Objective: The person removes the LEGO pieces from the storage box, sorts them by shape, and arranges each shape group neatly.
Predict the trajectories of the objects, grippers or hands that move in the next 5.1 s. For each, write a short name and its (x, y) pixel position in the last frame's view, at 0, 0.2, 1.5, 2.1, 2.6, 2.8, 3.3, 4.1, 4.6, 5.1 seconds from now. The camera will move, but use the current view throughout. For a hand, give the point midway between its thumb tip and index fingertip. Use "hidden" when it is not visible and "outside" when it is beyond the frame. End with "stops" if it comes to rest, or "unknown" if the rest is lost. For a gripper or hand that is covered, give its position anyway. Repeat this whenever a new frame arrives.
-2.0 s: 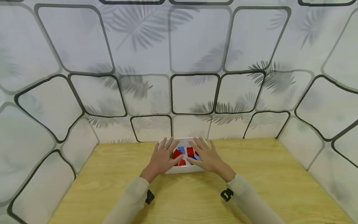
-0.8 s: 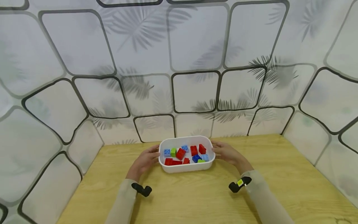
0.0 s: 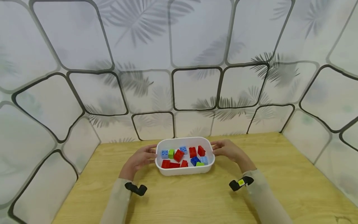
white plastic storage box: (185, 156) (184, 159) (176, 159) stops
red sloped LEGO brick: (178, 156) (178, 156) (178, 156) (178, 156) (178, 156) (166, 158) (166, 159) (167, 156) (178, 143) (202, 137)
left hand: (158, 150) (156, 152) (149, 152) stops
right hand: (211, 148) (210, 150) (202, 149) (176, 149) (169, 156) (169, 158) (169, 159) (171, 154) (181, 143) (206, 138)

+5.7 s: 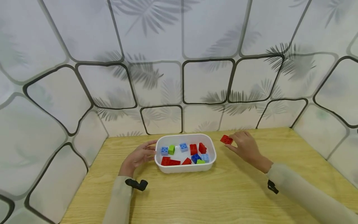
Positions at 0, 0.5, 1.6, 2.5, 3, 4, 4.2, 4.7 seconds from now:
red sloped LEGO brick: (227, 140) (222, 147) (219, 149) (219, 149) stops
right hand: (226, 141) (222, 148) (220, 152) (221, 151) (214, 141) (196, 145) (193, 146) (192, 149)

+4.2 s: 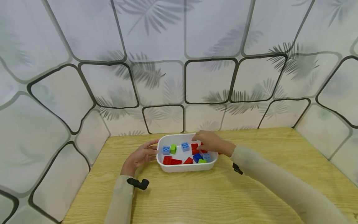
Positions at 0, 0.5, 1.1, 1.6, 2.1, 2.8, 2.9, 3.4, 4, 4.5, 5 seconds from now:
red sloped LEGO brick: (195, 149) (195, 149) (195, 148) (194, 148) (194, 147) (194, 147) (194, 145) (199, 137) (223, 133) (234, 135) (232, 143)
right hand: (195, 146) (194, 149) (194, 148) (193, 148) (193, 148) (192, 147) (192, 146) (197, 137) (223, 133) (233, 135) (231, 143)

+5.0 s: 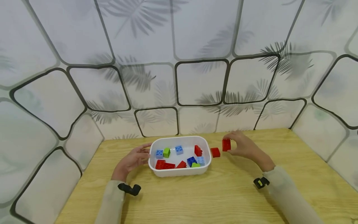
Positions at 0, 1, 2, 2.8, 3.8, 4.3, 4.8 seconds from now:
red sloped LEGO brick: (227, 145) (224, 150) stops
right hand: (225, 146) (224, 151) (224, 150) (222, 148) (187, 146) (163, 154) (158, 161)

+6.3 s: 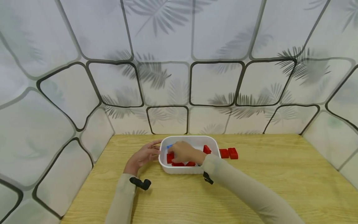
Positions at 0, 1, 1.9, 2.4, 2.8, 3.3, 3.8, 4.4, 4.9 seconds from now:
red sloped LEGO brick: (170, 158) (170, 158) (171, 155) (175, 150) (187, 147) (213, 140) (232, 140) (242, 147) (244, 151)
right hand: (170, 158) (169, 161) (169, 157) (174, 150) (185, 148) (211, 141) (232, 141) (240, 147) (242, 151)

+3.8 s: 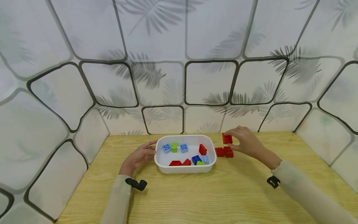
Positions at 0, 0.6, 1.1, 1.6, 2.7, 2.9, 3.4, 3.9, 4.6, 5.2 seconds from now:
red sloped LEGO brick: (227, 139) (237, 145) (239, 149) (239, 151) (243, 156) (243, 156) (243, 156) (243, 156) hidden hidden
left hand: (158, 146) (158, 146) (158, 146) (158, 146) (158, 154) stops
right hand: (227, 140) (235, 146) (237, 150) (236, 152) (241, 156) (241, 157) (240, 152) (228, 147) (211, 151) (204, 152)

